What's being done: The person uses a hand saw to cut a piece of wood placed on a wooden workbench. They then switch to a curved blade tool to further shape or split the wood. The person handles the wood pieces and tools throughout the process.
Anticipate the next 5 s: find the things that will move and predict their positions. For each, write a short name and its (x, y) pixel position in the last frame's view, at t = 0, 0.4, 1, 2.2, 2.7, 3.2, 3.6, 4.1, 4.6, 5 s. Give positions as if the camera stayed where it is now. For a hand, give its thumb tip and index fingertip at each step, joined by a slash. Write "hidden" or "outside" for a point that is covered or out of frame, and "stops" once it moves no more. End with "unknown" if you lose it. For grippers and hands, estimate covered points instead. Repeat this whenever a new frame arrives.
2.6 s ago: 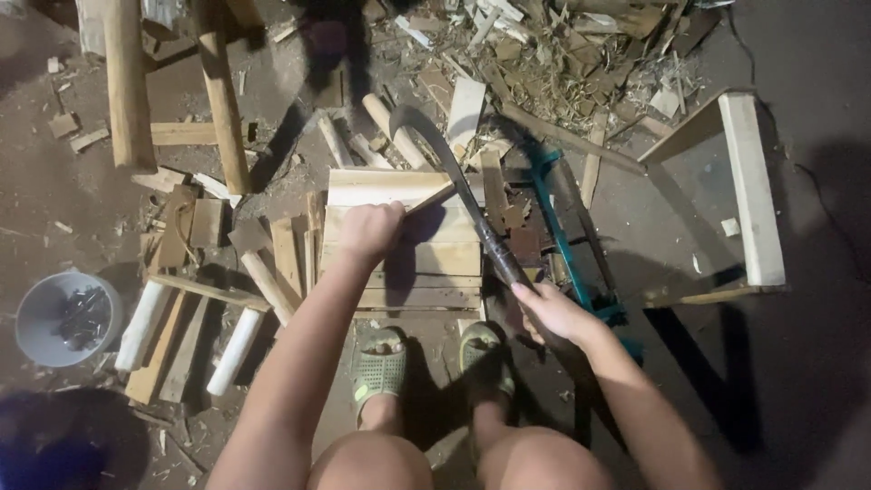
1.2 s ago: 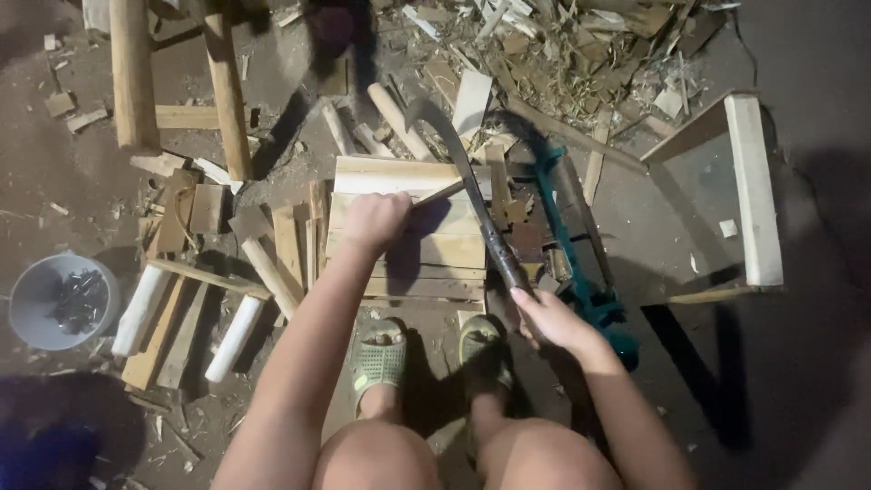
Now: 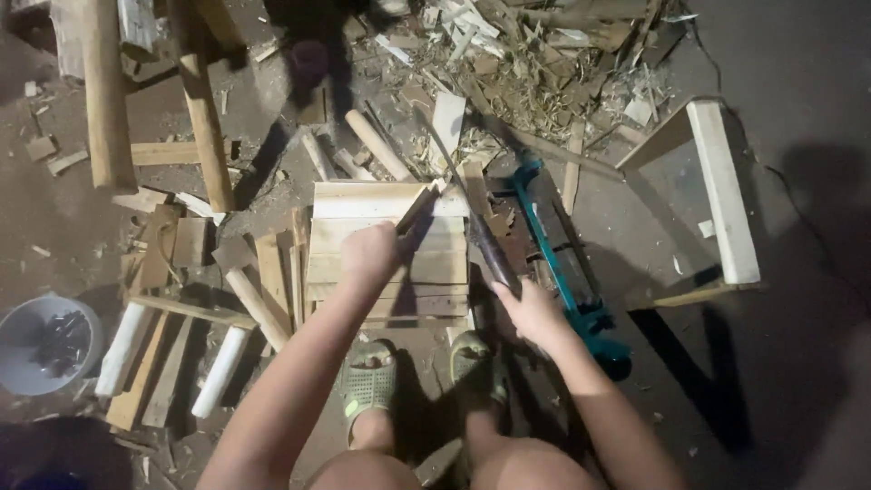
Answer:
long-handled curved billhook: (491, 250) (488, 253) (514, 238) (488, 258) (491, 247) (487, 250) (490, 250) (490, 266) stops
left hand: (404, 248)/(391, 254) (388, 240)/(383, 244) (387, 239)/(386, 241) (393, 240)/(390, 241) (391, 237)/(389, 239) stops
right hand: (490, 284)/(509, 297) (496, 290)/(501, 315) (514, 282)/(517, 298) (491, 300)/(522, 298) (498, 280)/(509, 288) (505, 283)/(507, 304) (505, 285)/(506, 309) (501, 302)/(511, 326) (517, 292)/(513, 334) (505, 303)/(529, 306)

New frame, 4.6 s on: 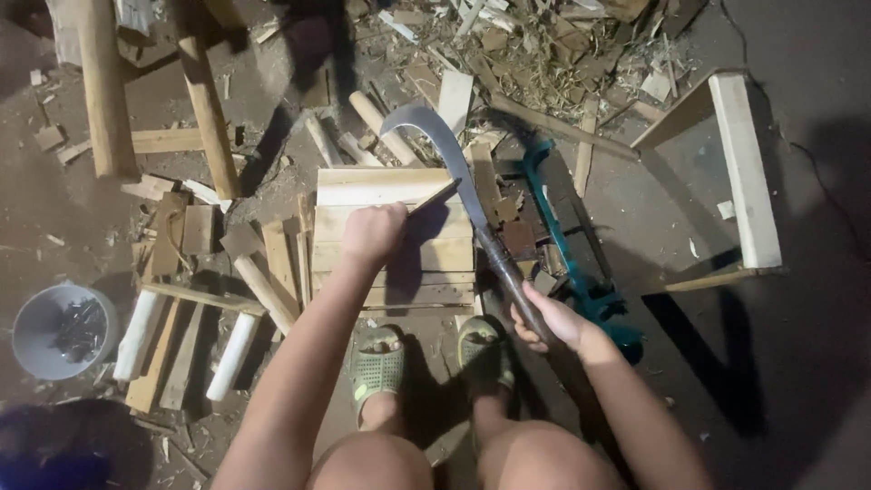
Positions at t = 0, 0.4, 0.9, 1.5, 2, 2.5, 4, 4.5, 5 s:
short thin wooden slat: (427, 203) (423, 199) (423, 196) (427, 199) (413, 208) stops
left hand: (395, 220)/(394, 222) (394, 219)/(392, 221) (403, 225)/(403, 231) (404, 222)/(395, 230) (377, 225)/(374, 230) (385, 230)/(379, 232) stops
right hand: (523, 280)/(518, 322) (511, 291)/(536, 293) (498, 279)/(526, 282) (513, 292)/(539, 285) (515, 288)/(517, 318) (492, 284)/(505, 303) (497, 283)/(504, 311) (494, 277)/(499, 300) (503, 286)/(510, 314)

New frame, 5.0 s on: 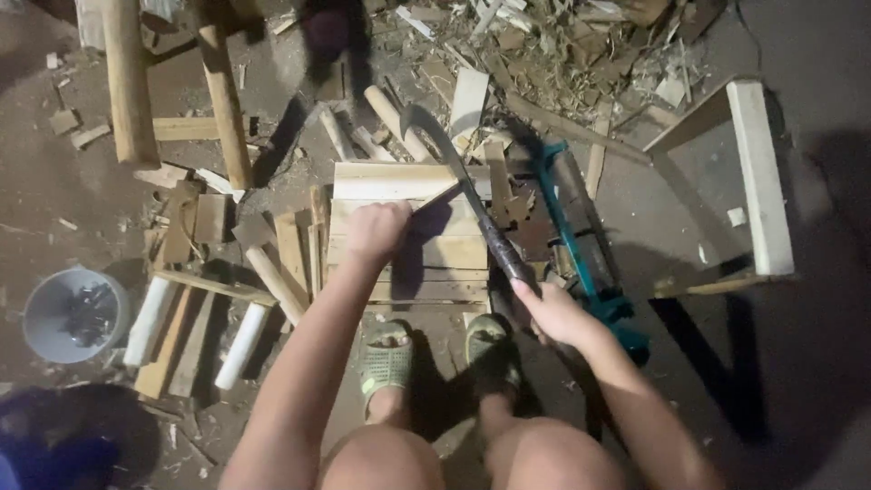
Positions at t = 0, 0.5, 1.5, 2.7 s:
long-handled curved billhook: (501, 250) (503, 255) (528, 245) (507, 253)
right hand: (516, 284)/(522, 313) (525, 275)/(519, 313) (523, 282)/(541, 287) (514, 294)/(540, 299)

